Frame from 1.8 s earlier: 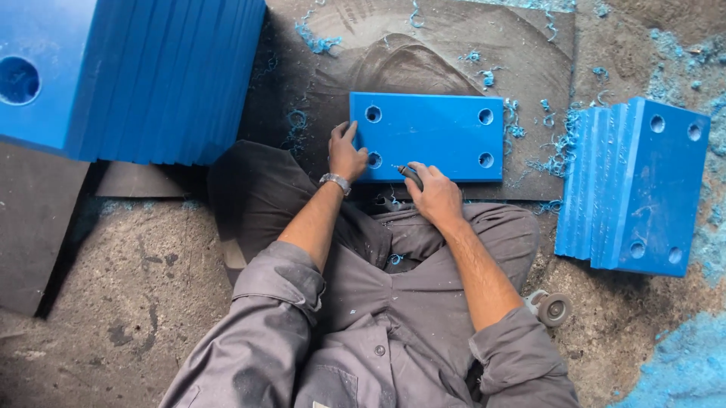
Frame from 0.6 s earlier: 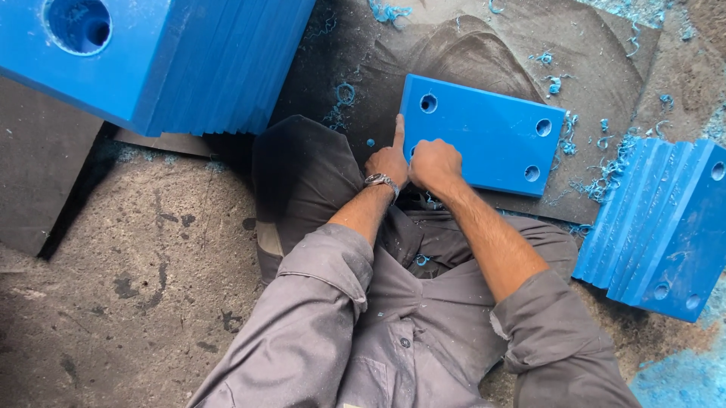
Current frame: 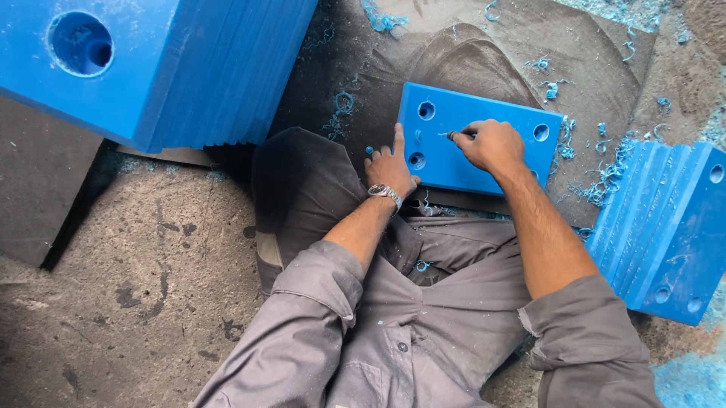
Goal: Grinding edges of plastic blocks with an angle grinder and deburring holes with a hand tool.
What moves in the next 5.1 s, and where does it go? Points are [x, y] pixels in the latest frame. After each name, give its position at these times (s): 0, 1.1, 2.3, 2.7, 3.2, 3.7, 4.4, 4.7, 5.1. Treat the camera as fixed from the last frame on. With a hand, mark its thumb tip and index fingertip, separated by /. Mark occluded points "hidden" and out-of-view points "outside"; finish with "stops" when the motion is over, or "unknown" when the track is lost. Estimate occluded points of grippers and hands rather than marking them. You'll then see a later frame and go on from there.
hand deburring tool: [463, 135] hidden [509, 182] [500, 175] [496, 194] [505, 184] [516, 132] [507, 146] [499, 130]
left hand: [418, 183]/[397, 123] [412, 174]/[401, 124] [428, 185]/[430, 156] [412, 181]/[443, 157] [417, 183]/[444, 159] [421, 187]/[443, 160] [431, 193]/[442, 160] stops
right hand: [451, 139]/[463, 135] [406, 127]/[421, 117] [510, 187]/[515, 188] [496, 176]/[502, 174] [493, 195]/[504, 203] [504, 184]/[519, 184] [513, 136]/[525, 138] [504, 150]/[514, 157] [503, 128]/[517, 124]

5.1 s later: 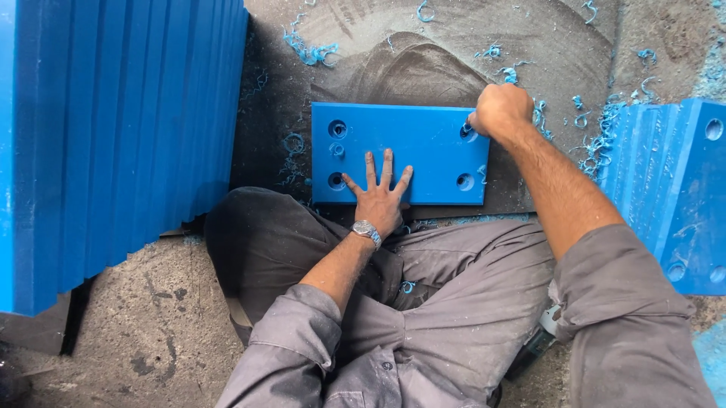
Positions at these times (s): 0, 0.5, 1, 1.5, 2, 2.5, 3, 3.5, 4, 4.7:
blue plastic block with four holes: [399, 154] [399, 154] [399, 154] [408, 156] [409, 149] [403, 142] [427, 148] [402, 165] [21, 317] [274, 253]
hand deburring tool: [471, 124] [483, 166] [514, 166] [496, 171] [497, 131] [511, 132] [530, 164] [565, 156] [78, 61] [411, 193]
left hand: [404, 206]/[412, 169] [416, 204]/[412, 172] [358, 150]/[314, 128] [343, 117]/[338, 106] [307, 75]/[321, 86] [333, 131]/[298, 132] [350, 123]/[321, 126] [283, 276]/[251, 234] outside outside/[106, 382]
right hand: [474, 121]/[490, 113] [487, 163]/[481, 176] [511, 169]/[516, 168] [477, 177]/[497, 178] [480, 133]/[498, 132] [493, 142]/[500, 143] [498, 174]/[528, 172] [522, 166]/[545, 154] [101, 120]/[167, 95] [386, 231]/[406, 190]

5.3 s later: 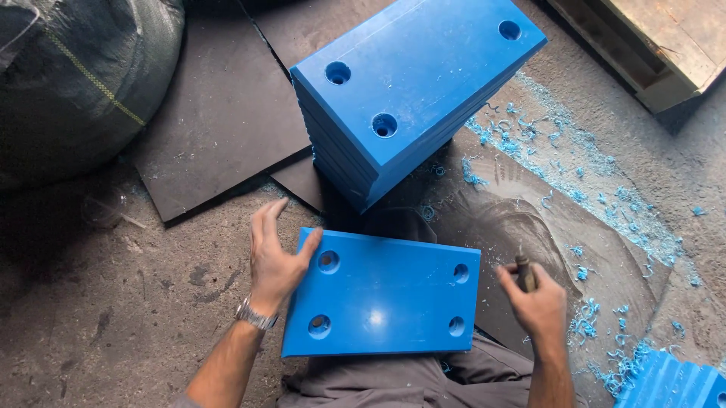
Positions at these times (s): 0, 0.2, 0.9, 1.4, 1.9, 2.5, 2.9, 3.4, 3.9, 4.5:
blue plastic block with four holes: [386, 297] [425, 265] stops
blue plastic block with four holes: [420, 62] [420, 62] [403, 107] [467, 230] [567, 406] outside [596, 407] [590, 407] [598, 407] outside
hand deburring tool: [525, 274] [498, 192] [528, 121] [528, 317] outside [550, 406] [524, 362] [507, 385] [519, 370] [538, 327]
left hand: [325, 239]/[283, 201] [384, 197]/[363, 154] [331, 189]/[282, 154] [377, 273]/[371, 228] [491, 377]/[488, 337] [499, 386]/[496, 334] [495, 380]/[497, 342] [485, 392]/[490, 342] [492, 392]/[494, 344] [490, 374]/[491, 315]
right hand: [499, 271]/[509, 274] [477, 189]/[477, 197] [508, 102]/[504, 119] [558, 293]/[538, 297] outside outside/[552, 389] [531, 369]/[535, 371] [512, 406]/outside [522, 376]/[532, 378] [537, 334]/[545, 332]

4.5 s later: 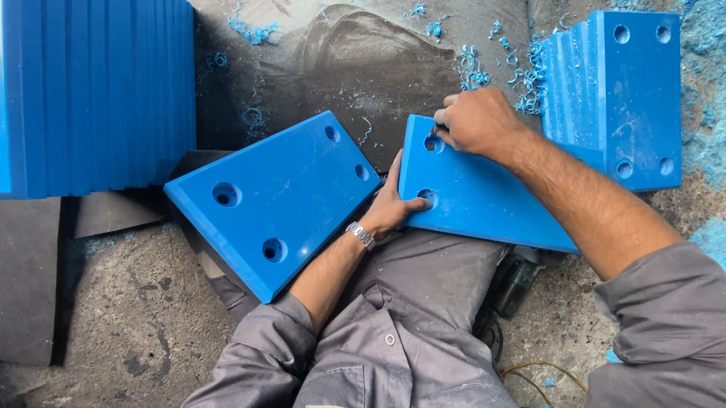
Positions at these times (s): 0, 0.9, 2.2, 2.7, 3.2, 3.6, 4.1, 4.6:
blue plastic block with four holes: [501, 185] [498, 182] [476, 181] stops
hand deburring tool: [438, 129] hidden [577, 158] [580, 168] [582, 177] [569, 219] [573, 239] [564, 212]
left hand: [428, 206]/[401, 150] [424, 205]/[399, 151] [392, 194]/[377, 145] [395, 195]/[378, 143] [395, 196]/[379, 146] [392, 198]/[379, 137] stops
right hand: [441, 137]/[447, 126] [433, 137]/[436, 119] [575, 169]/[588, 163] [563, 183]/[563, 183] [585, 176]/[602, 167] [569, 229]/[580, 222] [570, 247]/[588, 252] [564, 218]/[577, 216]

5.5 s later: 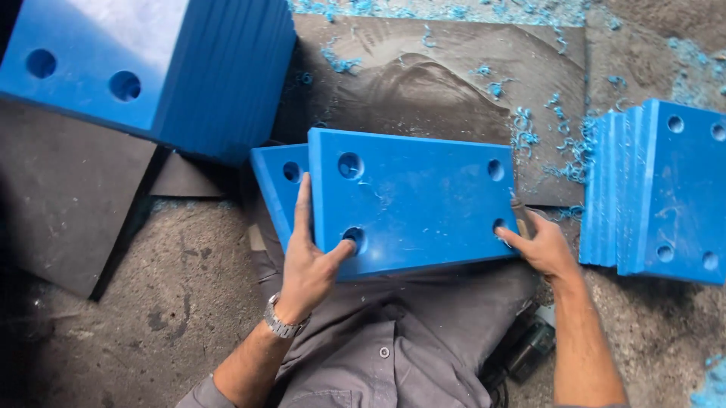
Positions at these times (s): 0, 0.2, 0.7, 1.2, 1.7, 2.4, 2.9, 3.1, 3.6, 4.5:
blue plastic block with four holes: [284, 195] [302, 198] [348, 204] [330, 203] [310, 202] [186, 76] outside outside outside hidden
blue plastic block with four holes: [417, 202] [345, 193] [339, 190] [309, 214] [266, 226] [50, 99] outside outside outside outside
hand deburring tool: [522, 218] [439, 182] [420, 170] [407, 181] [406, 161] outside outside outside outside outside
left hand: [350, 246]/[305, 172] [290, 239]/[231, 183] [306, 240]/[239, 195] [249, 277]/[185, 221] [204, 308]/[181, 263] [54, 221]/[51, 189] [76, 107]/[74, 88] [98, 63]/[71, 85] outside/[23, 27] [8, 80]/[45, 79]
right hand: [498, 231]/[516, 212] [427, 200]/[437, 194] [411, 183]/[416, 186] [397, 204]/[405, 203] [381, 189]/[385, 171] outside outside outside outside outside

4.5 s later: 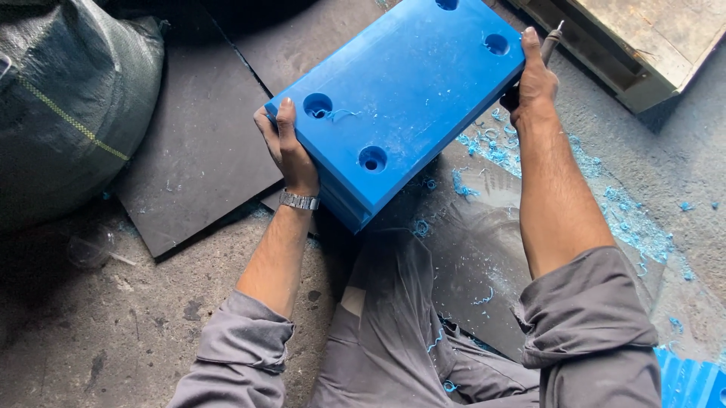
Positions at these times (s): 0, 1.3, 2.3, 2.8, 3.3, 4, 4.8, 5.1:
hand deburring tool: [548, 48] [553, 34] [546, 48] [548, 53] [491, 130] [449, 275] [489, 356] [509, 384]
left hand: [282, 108]/[285, 112] [298, 114]/[284, 106] [277, 103]/[272, 83] [279, 102]/[281, 102] [336, 212]/[305, 178] [406, 280]/[375, 244] [456, 338]/[451, 332] [476, 319]/[465, 314]
right hand: [527, 38]/[516, 63] [552, 26]/[522, 59] [528, 49]/[528, 54] [537, 47]/[519, 57] [479, 126]/[478, 128] [438, 278]/[446, 274] [467, 339]/[480, 330] [457, 313]/[451, 295]

